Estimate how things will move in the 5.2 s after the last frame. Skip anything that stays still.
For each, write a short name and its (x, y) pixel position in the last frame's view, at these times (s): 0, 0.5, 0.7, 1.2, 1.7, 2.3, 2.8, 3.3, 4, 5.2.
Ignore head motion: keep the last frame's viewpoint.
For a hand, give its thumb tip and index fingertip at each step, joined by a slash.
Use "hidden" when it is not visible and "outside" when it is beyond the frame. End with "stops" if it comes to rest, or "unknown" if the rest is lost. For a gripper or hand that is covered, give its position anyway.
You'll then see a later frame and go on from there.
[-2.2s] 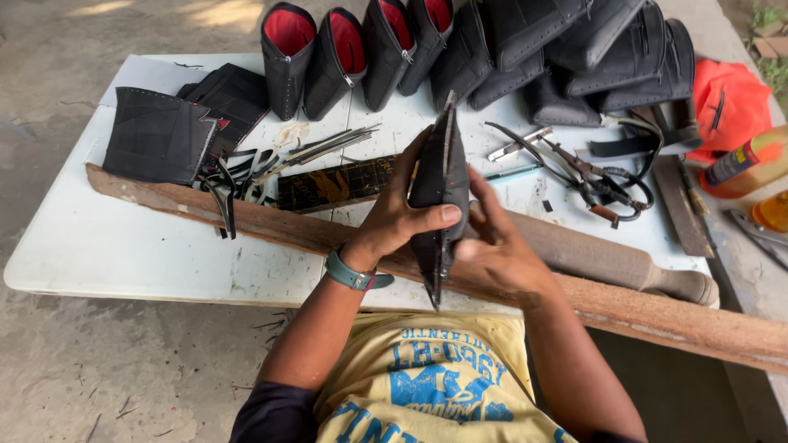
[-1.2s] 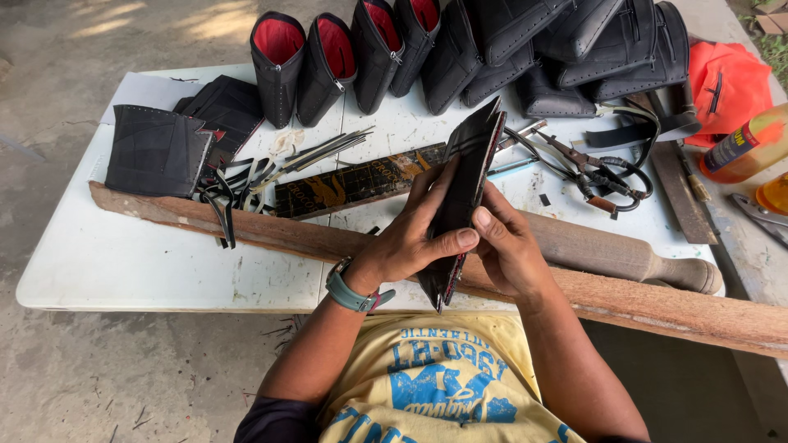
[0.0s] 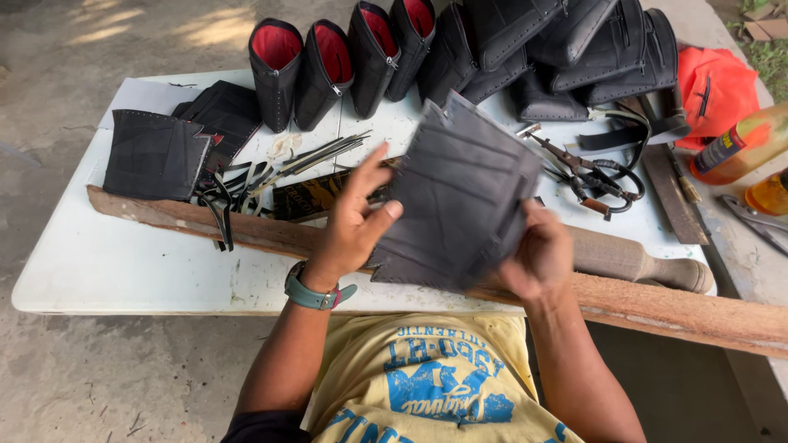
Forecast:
black pouch with red lining: (456, 197) (510, 255) (504, 260) (501, 315) (475, 299) (483, 226) (497, 208) (496, 217) (494, 216) (494, 223)
left hand: (395, 209)/(380, 151) (442, 223)/(463, 220) (460, 232)/(467, 225) (446, 250)/(458, 245) (420, 256)/(435, 220) (450, 215)/(473, 188) (483, 197)/(483, 157) (495, 228)/(490, 162) (493, 235)/(491, 168) (488, 246)/(487, 172)
right hand: (531, 202)/(501, 190) (518, 219)/(488, 209) (512, 225)/(485, 215) (502, 246)/(479, 237) (509, 245)/(494, 237) (517, 241)/(499, 178) (534, 211)/(509, 163) (520, 217)/(506, 166) (519, 224)/(505, 168) (517, 240)/(502, 178)

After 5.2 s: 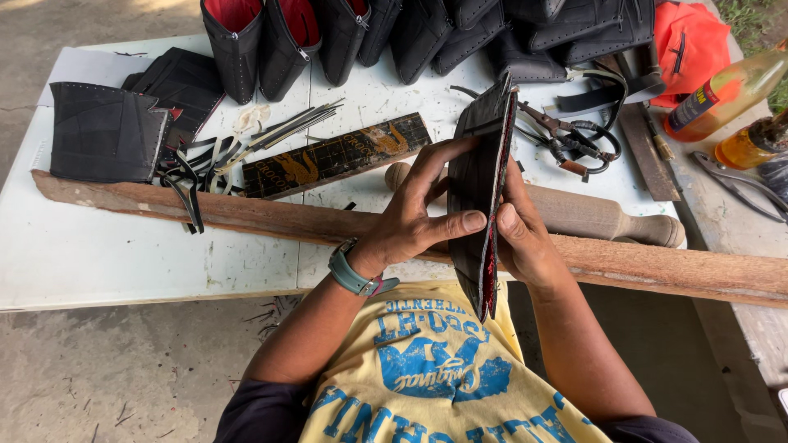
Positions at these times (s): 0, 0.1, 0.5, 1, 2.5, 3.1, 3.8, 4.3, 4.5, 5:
black pouch with red lining: (483, 197) (483, 198) (482, 192) (463, 193) (451, 172) (507, 220) (474, 229) (415, 177) (416, 179) (428, 170)
left hand: (478, 223)/(473, 143) (480, 224)/(475, 141) (480, 214)/(464, 125) (469, 215)/(459, 136) (366, 195)/(402, 156) (447, 233)/(477, 196) (441, 240)/(486, 174) (431, 188)/(408, 73) (424, 193)/(406, 91) (422, 170)/(413, 93)
right hand: (509, 214)/(488, 148) (509, 214)/(490, 148) (512, 207)/(487, 147) (485, 204)/(472, 166) (524, 191)/(483, 166) (547, 177)/(498, 163) (475, 180)/(440, 169) (459, 189)/(457, 135) (426, 206)/(432, 137) (437, 202)/(441, 136)

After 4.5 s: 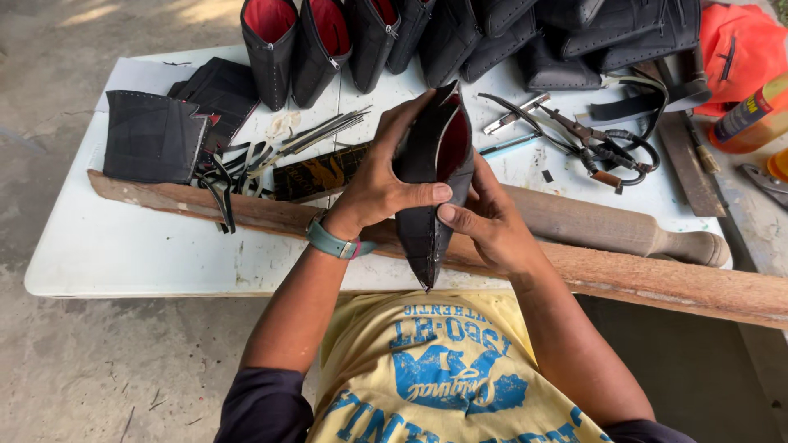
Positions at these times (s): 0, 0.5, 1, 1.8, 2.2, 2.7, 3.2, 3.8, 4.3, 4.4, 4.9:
black pouch with red lining: (435, 182) (448, 174) (443, 175) (443, 181) (443, 188) (437, 214) (442, 190) (445, 194) (447, 191) (449, 191) (455, 189)
left hand: (442, 196)/(427, 96) (440, 174)/(434, 98) (435, 169)/(430, 105) (444, 174)/(432, 112) (452, 181)/(433, 121) (453, 188)/(453, 143) (430, 187)/(426, 114) (446, 193)/(422, 103) (449, 180)/(449, 118) (452, 180)/(450, 120) (458, 177)/(458, 152)
right hand: (443, 209)/(453, 142) (456, 206)/(463, 141) (457, 189)/(453, 143) (458, 189)/(451, 154) (457, 192)/(464, 141) (463, 189)/(459, 156) (453, 184)/(437, 157) (477, 182)/(452, 161) (466, 178)/(456, 167) (469, 177)/(459, 168) (468, 172)/(464, 164)

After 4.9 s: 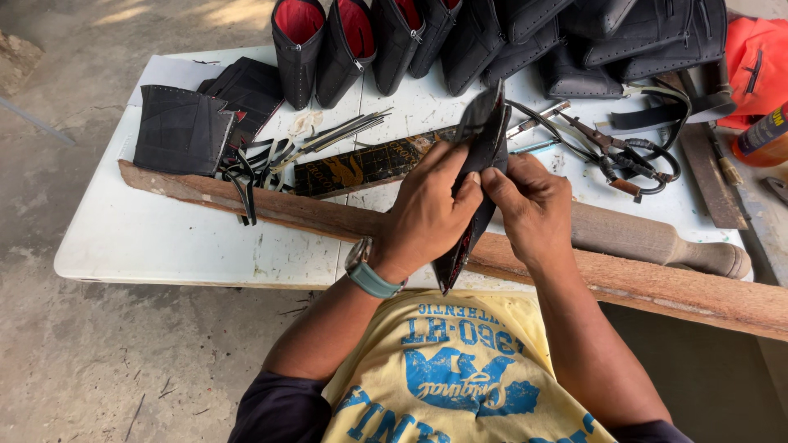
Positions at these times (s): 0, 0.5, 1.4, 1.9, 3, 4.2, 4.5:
black pouch with red lining: (473, 191) (459, 188) (484, 209) (479, 208) (487, 211) (459, 222) (457, 220)
left hand: (476, 179)/(477, 154) (476, 196)/(484, 80) (506, 165)/(504, 100) (500, 161)/(501, 102) (510, 189)/(536, 133) (484, 160)/(485, 161) (484, 158)/(482, 155)
right hand: (486, 174)/(483, 166) (492, 179)/(495, 137) (506, 161)/(517, 155) (523, 160)/(518, 144) (526, 175)/(542, 135) (501, 176)/(509, 172) (497, 171)/(508, 169)

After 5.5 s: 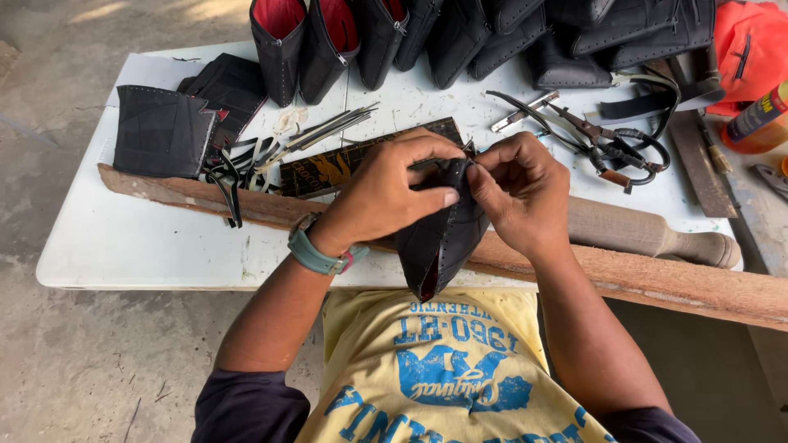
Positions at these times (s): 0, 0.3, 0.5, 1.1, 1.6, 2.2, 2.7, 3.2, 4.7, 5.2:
black pouch with red lining: (441, 228) (434, 241) (437, 136) (480, 201) (476, 165) (476, 164) (459, 141) (462, 191) (443, 191) (437, 200)
left hand: (451, 194)/(458, 162) (440, 197)/(434, 173) (430, 233)/(430, 224) (433, 226)/(438, 165) (473, 182)/(475, 175) (468, 187)/(465, 154) (429, 178)/(451, 160) (441, 218)/(412, 141) (457, 126)/(453, 103) (453, 245)/(435, 111)
right hand: (470, 171)/(485, 171) (454, 185)/(474, 157) (547, 153)/(540, 96) (515, 199)/(516, 134) (496, 181)/(492, 158) (487, 141)/(485, 143) (561, 184)/(590, 104) (472, 213)/(488, 145) (456, 169)/(480, 111) (462, 224)/(486, 134)

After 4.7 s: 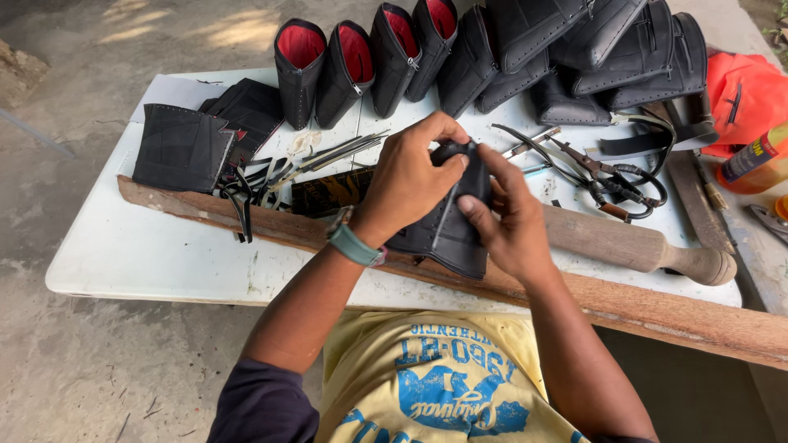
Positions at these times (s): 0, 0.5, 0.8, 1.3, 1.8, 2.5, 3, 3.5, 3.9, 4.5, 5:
black pouch with red lining: (449, 215) (445, 225) (431, 241) (440, 245) stops
left hand: (465, 156)/(463, 135) (458, 269)/(446, 142) (417, 274)/(431, 172) (445, 263)/(461, 205) (454, 273)/(469, 206) (457, 268)/(470, 206) (448, 295)/(468, 224) (439, 296)/(466, 226) (444, 292)/(467, 225) (460, 287)/(478, 217) (457, 287)/(476, 213)
right hand: (463, 196)/(487, 143) (467, 248)/(493, 166) (454, 260)/(464, 202) (486, 263)/(477, 236) (486, 264)/(479, 235) (485, 259)/(480, 230) (478, 276)/(467, 253) (474, 275)/(468, 256) (475, 270)/(469, 248) (481, 282)/(473, 244) (479, 283)/(473, 246)

